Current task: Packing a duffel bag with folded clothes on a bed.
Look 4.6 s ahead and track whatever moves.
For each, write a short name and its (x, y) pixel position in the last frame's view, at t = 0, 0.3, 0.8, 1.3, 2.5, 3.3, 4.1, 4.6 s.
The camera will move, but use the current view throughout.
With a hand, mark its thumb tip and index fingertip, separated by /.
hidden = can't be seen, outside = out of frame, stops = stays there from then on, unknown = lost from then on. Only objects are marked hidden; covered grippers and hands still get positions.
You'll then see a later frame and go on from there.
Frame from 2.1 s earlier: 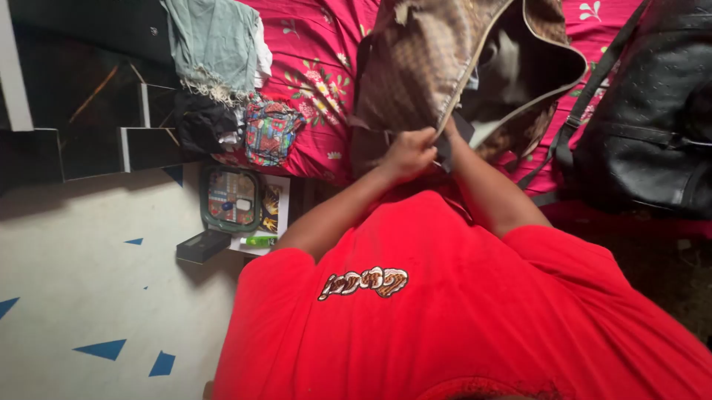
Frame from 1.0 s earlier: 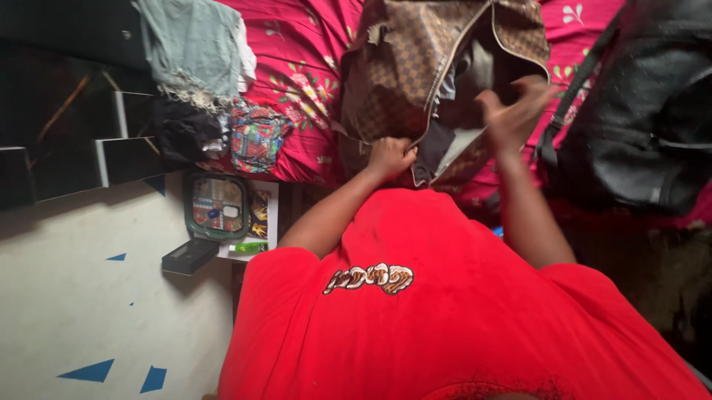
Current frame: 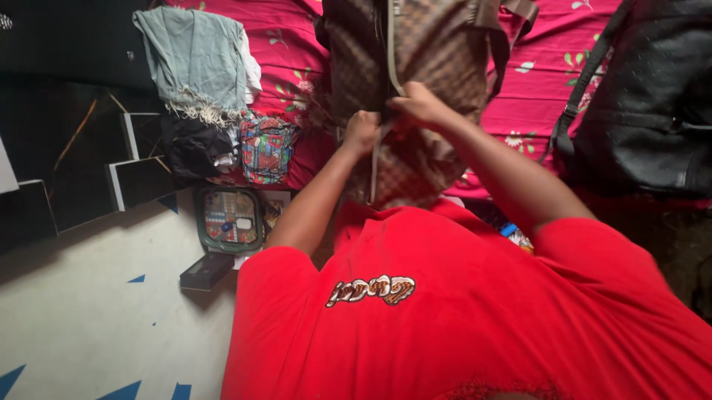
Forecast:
brown checkered duffel bag: (409, 89) (408, 75) (416, 73) (422, 81) (428, 97) (437, 90) stops
colorful patterned folded garment: (268, 151) (268, 151) (268, 151) (268, 151) (268, 151) (268, 151) (274, 128) (266, 134)
left hand: (394, 122)/(379, 125) (376, 125)/(375, 125) (384, 117)/(382, 121) (401, 132)/(390, 133) (392, 169)/(408, 192) (378, 182)/(383, 181) (276, 138)/(258, 127) (281, 144)/(270, 141)
right hand: (390, 104)/(394, 114) (371, 97)/(380, 114) (378, 93)/(385, 102) (402, 103)/(408, 105) (407, 190)/(401, 178) (402, 181)/(399, 177) (301, 139)/(305, 129) (278, 138)/(283, 130)

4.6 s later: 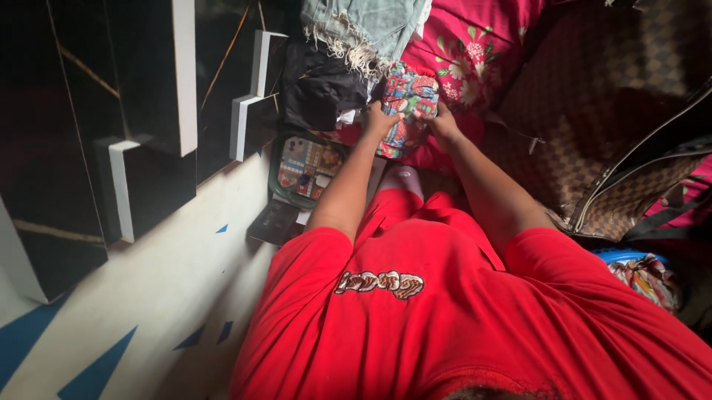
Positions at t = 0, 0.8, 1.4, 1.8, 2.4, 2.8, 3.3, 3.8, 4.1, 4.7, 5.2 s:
brown checkered duffel bag: (617, 122) (617, 122) (623, 92) (654, 116) (633, 104) (636, 105) (633, 98) (627, 77) (612, 79) (652, 81) (661, 82)
colorful patterned folded garment: (407, 107) (574, 184) outside (705, 146) (691, 142) hidden hidden hidden hidden hidden hidden
left hand: (404, 116)/(386, 105) (546, 185)/(558, 165) (701, 156)/(710, 119) (660, 160)/(676, 126) (628, 190)/(652, 170) (647, 160)/(617, 133) (614, 163)/(605, 155) (605, 162)/(602, 159) (583, 156)/(578, 157) (606, 191)/(613, 179) (466, 165)/(471, 159)
right hand: (417, 114)/(420, 102) (587, 175)/(590, 149) (679, 226)/(686, 207) outside/(711, 222) (694, 164)/(696, 171) (651, 157)/(661, 162) (641, 141)/(650, 151) (612, 130)/(611, 130) (605, 132)/(600, 135) (616, 170)/(618, 163) (560, 192)/(572, 175)

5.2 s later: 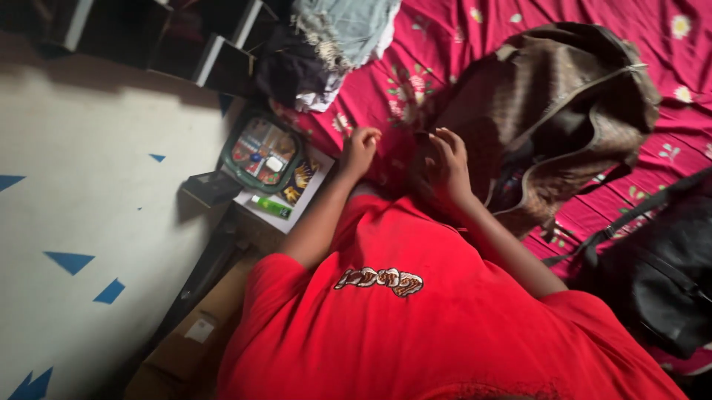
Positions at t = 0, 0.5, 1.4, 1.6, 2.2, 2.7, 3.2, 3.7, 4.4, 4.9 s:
brown checkered duffel bag: (545, 128) (545, 128) (545, 128) (545, 128) (545, 128) (512, 130) (523, 151) (525, 155) (526, 155) (537, 154)
black folded garment: (291, 76) (301, 58) (307, 55) (350, 57) (490, 164) (545, 176) (502, 154) (513, 162) (520, 168) (531, 162)
left hand: (373, 136)/(377, 131) (288, 60)/(279, 43) (288, 57)/(279, 35) (311, 71)/(309, 39) (468, 148)/(474, 128) (517, 181)/(524, 145) (478, 161)/(464, 145) (507, 177)/(497, 178) (485, 193)/(486, 179) (481, 192)/(487, 167)
right hand: (431, 156)/(434, 132) (406, 110)/(402, 108) (344, 85)/(340, 89) (376, 74)/(354, 69) (498, 181)/(495, 163) (523, 190)/(529, 185) (493, 174)/(496, 161) (475, 174)/(460, 178) (476, 198)/(471, 195) (507, 200)/(524, 186)

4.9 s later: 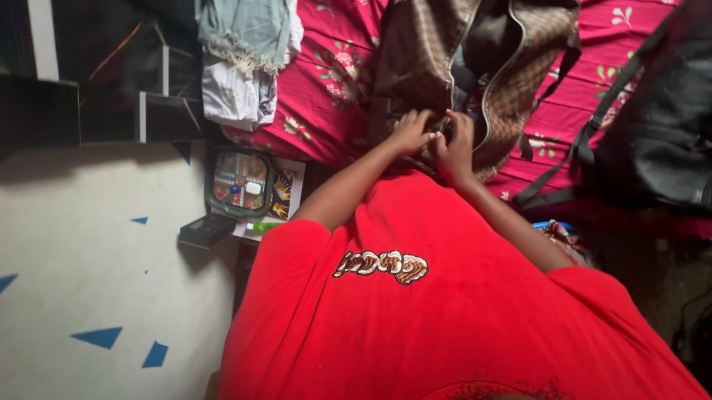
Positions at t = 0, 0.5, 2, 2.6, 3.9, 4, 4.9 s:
white folded garment: (239, 94) (239, 94) (236, 80) (344, 87) (385, 94) (378, 91) (487, 111)
left hand: (430, 137)/(426, 110) (320, 119)/(322, 113) (209, 87)/(199, 75) (309, 101)/(319, 81) (375, 114)/(383, 99) (370, 108)/(379, 94) (486, 137)/(487, 131)
right hand: (441, 132)/(449, 112) (364, 102)/(356, 105) (281, 83)/(282, 84) (350, 102)/(357, 75) (406, 108)/(409, 82) (397, 103)/(401, 75) (508, 134)/(527, 119)

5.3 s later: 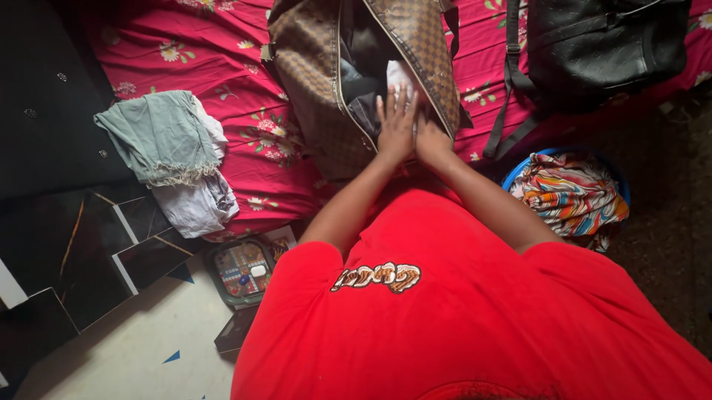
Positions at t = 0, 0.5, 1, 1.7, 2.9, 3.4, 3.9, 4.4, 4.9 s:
brown checkered duffel bag: (365, 78) (356, 78) (361, 90) (376, 82) (388, 77) stops
white folded garment: (196, 204) (196, 204) (196, 204) (196, 204) (194, 199) (184, 210) (184, 216) (278, 166) (364, 110)
left hand: (413, 121)/(414, 89) (424, 116)/(421, 93) (350, 114)/(340, 120) (382, 121)/(374, 117) (191, 209)/(168, 207) (185, 216)/(169, 221) (181, 229)/(177, 219) (256, 193)/(245, 159) (333, 130)/(324, 107)
right hand: (418, 131)/(423, 103) (423, 115)/(441, 108) (392, 101)/(406, 110) (390, 128)/(391, 121) (225, 194)/(224, 177) (210, 206)/(209, 186) (195, 208)/(200, 192) (304, 166)/(295, 157) (409, 104)/(363, 97)

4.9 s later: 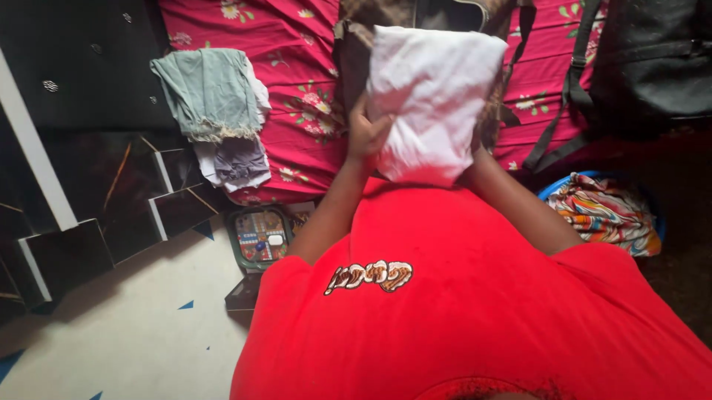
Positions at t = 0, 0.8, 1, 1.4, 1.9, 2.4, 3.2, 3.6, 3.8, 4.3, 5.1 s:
brown checkered duffel bag: (428, 22) (408, 78) (437, 82) (432, 72) (436, 59) (429, 62) (427, 52) stops
white folded garment: (432, 102) (461, 86) (427, 95) (412, 70) hidden hidden hidden hidden hidden hidden hidden
small lavender garment: (238, 159) (238, 159) (238, 159) (238, 159) (238, 159) (238, 159) (238, 159) (238, 159) (238, 150) (249, 150) (325, 132)
left hand: (392, 118)/(387, 93) (384, 82)/(372, 66) (375, 73)/(363, 76) (402, 74)/(392, 79) (421, 66)/(415, 63) (420, 115)/(412, 86) (388, 143)/(369, 114) (290, 167)/(273, 160) (246, 163)/(227, 159) (250, 153)/(231, 150) (303, 132)/(317, 135)
right hand: (479, 104)/(430, 89) (464, 109)/(474, 82) (429, 114)/(416, 98) (403, 87)/(393, 93) (411, 88)/(413, 100) (407, 121)/(411, 90) (376, 129)/(375, 93) (340, 144)/(334, 120) (280, 138)/(278, 142) (285, 157)/(289, 155) (341, 146)/(336, 137)

